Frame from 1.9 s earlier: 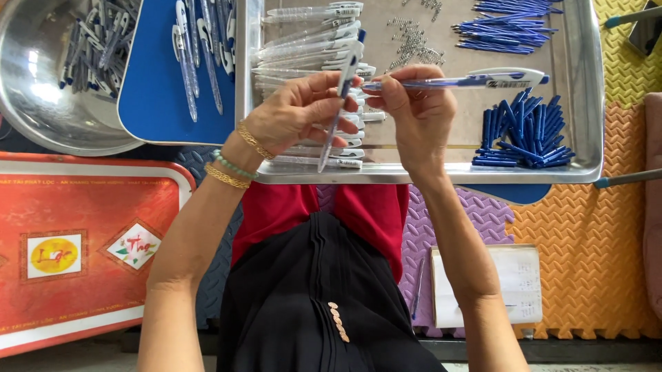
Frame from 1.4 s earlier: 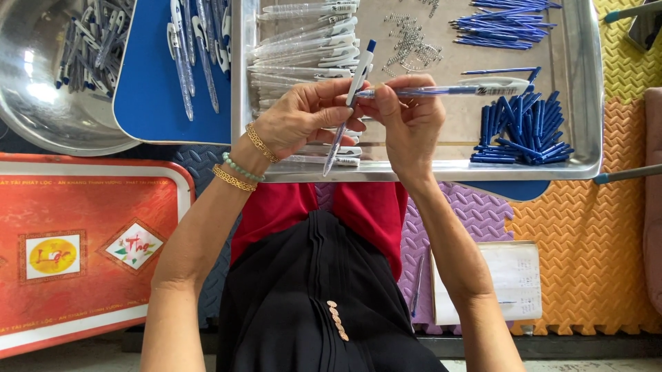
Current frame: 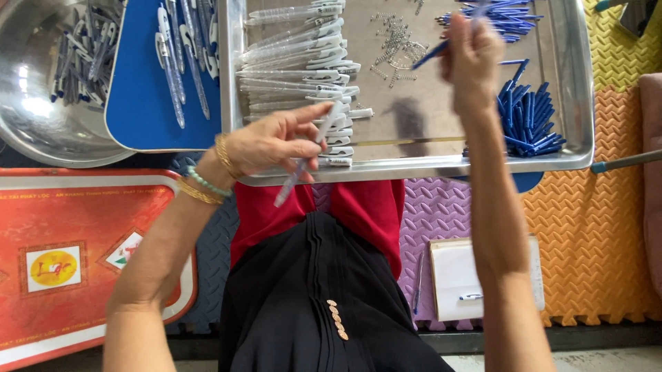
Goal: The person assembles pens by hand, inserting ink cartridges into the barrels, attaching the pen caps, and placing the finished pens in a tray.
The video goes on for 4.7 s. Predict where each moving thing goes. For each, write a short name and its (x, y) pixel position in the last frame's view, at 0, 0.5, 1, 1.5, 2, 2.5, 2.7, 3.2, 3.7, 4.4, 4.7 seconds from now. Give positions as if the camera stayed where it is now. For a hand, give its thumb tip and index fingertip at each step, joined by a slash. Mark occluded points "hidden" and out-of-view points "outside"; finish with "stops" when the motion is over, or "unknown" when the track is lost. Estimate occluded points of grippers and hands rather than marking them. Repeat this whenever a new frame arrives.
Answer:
blue and white pen: (478, 16) (525, 19) (312, 83) (508, 73) (537, 104) (554, 67) (532, 19) (471, 32) (542, 86) (471, 97) (400, 78)
clear pen with white clip: (310, 152) (285, 92) (276, 93) (378, 62) (396, 37) (300, 78) (298, 93) (300, 92) (293, 88) (293, 88) hidden
clear pen with white clip: (171, 80) (171, 80) (171, 80) (171, 80) (171, 80) (171, 80) (171, 80) (171, 80) (167, 65) (178, 56) (280, 103)
blue pen plunger: (431, 55) (482, 53) (481, 54) (481, 54) (481, 54) (481, 54) (481, 54) hidden hidden hidden hidden
left hand: (317, 151)/(336, 102) (259, 82)/(259, 94) (267, 98)/(277, 86) (381, 57)/(377, 62) (373, 36)/(367, 48) (292, 88)/(297, 79) (291, 101)/(297, 90) (300, 118)/(305, 98) (182, 63)/(158, 48) (211, 73)/(216, 45) (303, 106)/(314, 75)
right hand: (457, 16)/(452, 34) (511, 18)/(511, 33) (318, 99)/(317, 85) (503, 86)/(510, 74) (536, 113)/(544, 103) (540, 81)/(550, 73) (522, 36)/(535, 19) (486, 42)/(484, 31) (546, 108)/(555, 103) (405, 88)/(406, 89) (337, 80)/(345, 74)

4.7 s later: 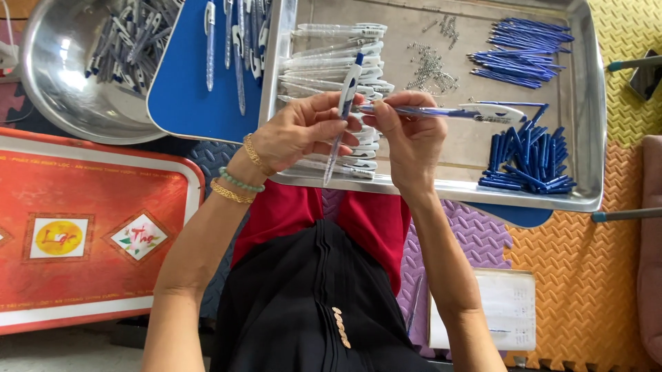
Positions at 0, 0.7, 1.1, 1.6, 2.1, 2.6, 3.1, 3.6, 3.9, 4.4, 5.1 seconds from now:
blue and white pen: (440, 112) (440, 126) (450, 147) (511, 61) (576, 124) (544, 84) (573, 79) (523, 71) (565, 68) (612, 91) (487, 124)
clear pen with white clip: (342, 119) (355, 124) (359, 133) (390, 162) (406, 158) (460, 119) (403, 103) (352, 89) hidden hidden hidden
clear pen with white clip: (210, 43) (210, 43) (210, 43) (210, 43) (210, 43) (210, 43) (210, 43) (210, 43) (210, 43) (204, 46) (392, 122)
blue pen plunger: (359, 59) (377, 71) (388, 82) (456, 99) hidden hidden hidden hidden hidden hidden hidden
blue ink cartridge: hidden hidden hidden hidden (498, 114) (550, 102) (530, 89) (503, 78) (522, 98) stops
left hand: (344, 123)/(359, 97) (361, 133)/(368, 103) (366, 137)/(377, 109) (388, 166)/(414, 132) (410, 159)/(442, 132) (458, 122)/(484, 113) (443, 65)/(442, 71) (341, 96)/(347, 87) (321, 77)/(326, 62) (203, 45)/(205, 46) (382, 135)/(395, 103)
right hand: (381, 104)/(388, 100) (372, 114)/(379, 111) (405, 113)/(396, 124) (483, 66)/(468, 92) (564, 137)/(554, 153) (524, 77)/(514, 77) (551, 66)/(538, 74) (511, 52)/(492, 61) (557, 56)/(545, 63) (623, 76)/(575, 91) (426, 110)/(430, 107)

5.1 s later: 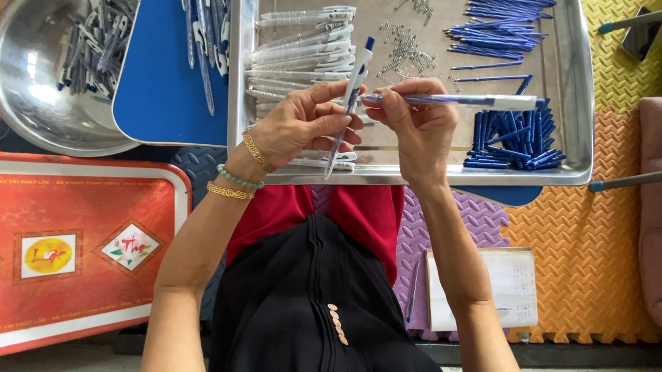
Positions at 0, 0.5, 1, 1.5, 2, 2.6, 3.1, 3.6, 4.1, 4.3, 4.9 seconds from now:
blue and white pen: (455, 100) (446, 111) (387, 183) (460, 52) (563, 80) (501, 46) (536, 46) (561, 51) (589, 58) (571, 58) (524, 89)
clear pen with white clip: (349, 107) (354, 115) (353, 124) (368, 145) (368, 145) (384, 103) (404, 71) (420, 47) (321, 90) hidden hidden
blue pen plunger: (369, 43) (375, 54) (375, 67) (409, 96) (525, 117) hidden hidden hidden hidden hidden hidden
blue ink cartridge: hidden hidden hidden hidden (415, 94) (443, 69) (465, 53) (484, 66) (487, 64) hidden hidden
left hand: (348, 122)/(361, 87) (356, 129)/(368, 92) (358, 130)/(367, 100) (368, 152)/(388, 130) (369, 150)/(392, 126) (374, 116)/(397, 92) (380, 40)/(389, 40) (408, 62)/(407, 57) (321, 105)/(331, 80) (236, 28)/(234, 4) (219, 23)/(215, 15)
right hand: (390, 91)/(395, 87) (381, 100)/(386, 95) (371, 124)/(369, 127) (416, 73)/(403, 94) (542, 95)/(530, 111) (482, 43)/(472, 55) (530, 21)/(508, 49) (545, 31)/(530, 40) (618, 41)/(572, 45) (586, 45)/(538, 54) (466, 79)/(461, 89)

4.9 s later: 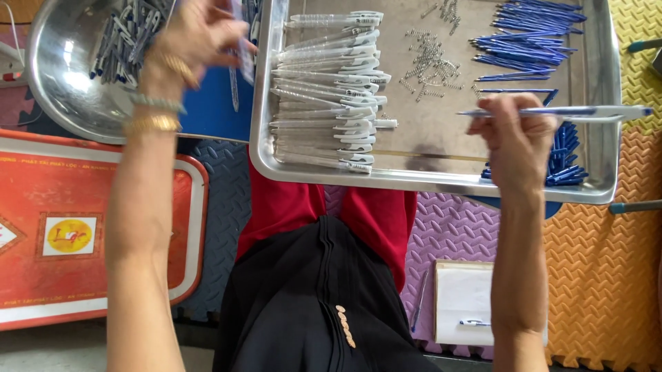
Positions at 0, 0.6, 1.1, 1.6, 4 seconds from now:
blue and white pen: (553, 112) (470, 109) (469, 114) (416, 193) (536, 76)
clear pen with white clip: (242, 41) (369, 116) (376, 124) (379, 132) hidden
left hand: (247, 28)/(244, 20) (365, 128)/(379, 96) (370, 140)/(383, 97) (376, 144)/(388, 104) unknown
right hand: (493, 98)/(486, 107) (404, 100)/(409, 95) (403, 105)/(407, 100) (385, 128)/(384, 132) (502, 72)/(502, 71)

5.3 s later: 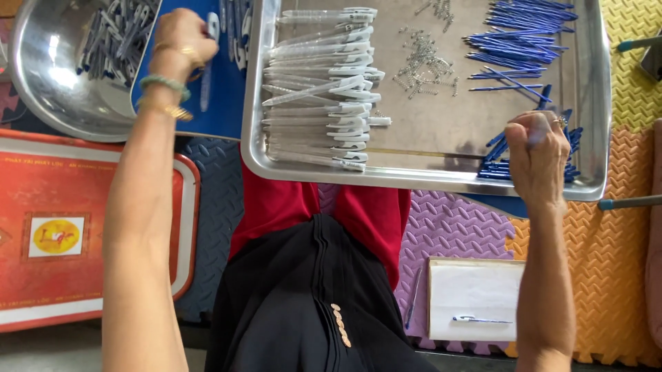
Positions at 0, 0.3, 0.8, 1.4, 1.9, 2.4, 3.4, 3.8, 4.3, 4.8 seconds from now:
blue and white pen: (538, 129) (558, 143) (492, 127) (486, 118) (488, 124) (475, 45) (503, 73) hidden hidden hidden
clear pen with white clip: (209, 57) (245, 54) (395, 106) (397, 113) (399, 111) (393, 123) (394, 127) (386, 78) (434, 56) (447, 63)
blue pen plunger: hidden hidden (420, 50) (425, 58) (433, 58) (439, 69) hidden hidden hidden hidden
blue ink cartridge: hidden hidden hidden hidden hidden hidden (447, 86) (470, 63) (465, 62) (480, 67)
left hand: (205, 43)/(203, 46) (248, 28)/(249, 3) (389, 114)/(406, 91) (396, 119)/(409, 99) (402, 114)/(412, 100) (398, 125)/(410, 110) (399, 131)/(414, 112) (383, 85)/(387, 80) (427, 80)/(426, 67) (448, 83)/(442, 76)
right hand: (514, 123)/(517, 132) (501, 115)/(497, 124) (430, 108)/(429, 99) (415, 100)/(422, 100) (438, 94)/(438, 99) (458, 45)/(446, 63) (487, 93)/(465, 103) (528, 44)/(508, 60) (518, 41)/(497, 59) (533, 45)/(511, 61)

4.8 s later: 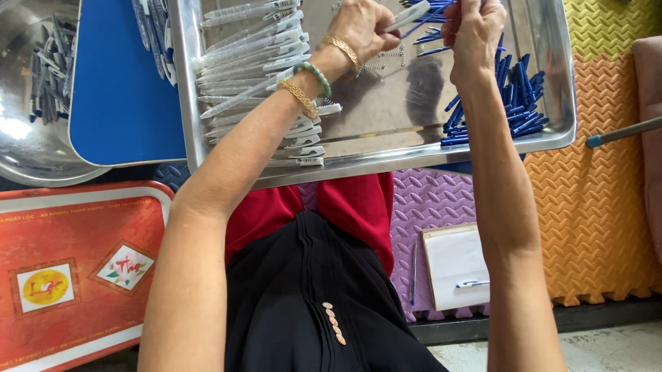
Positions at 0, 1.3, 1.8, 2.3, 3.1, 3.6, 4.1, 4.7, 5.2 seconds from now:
blue and white pen: hidden (316, 99) (372, 45) (311, 67) (298, 58) (402, 80) (399, 95) (384, 139) (420, 43)
clear pen with white clip: (391, 26) hidden (220, 95) stops
clear pen with white clip: hidden hidden hidden (126, 51) (200, 78) (293, 103) (315, 117) (324, 125) (336, 129)
left hand: (398, 46)/(390, 41) (275, 103)/(274, 74) unknown
right hand: outside/(455, 8) (323, 110)/(320, 94) (381, 63)/(389, 62) (312, 84)/(323, 60) (294, 66)/(290, 95) (346, 89)/(354, 80) (343, 97)/(349, 93) (334, 113)/(340, 116) (382, 72)/(370, 74)

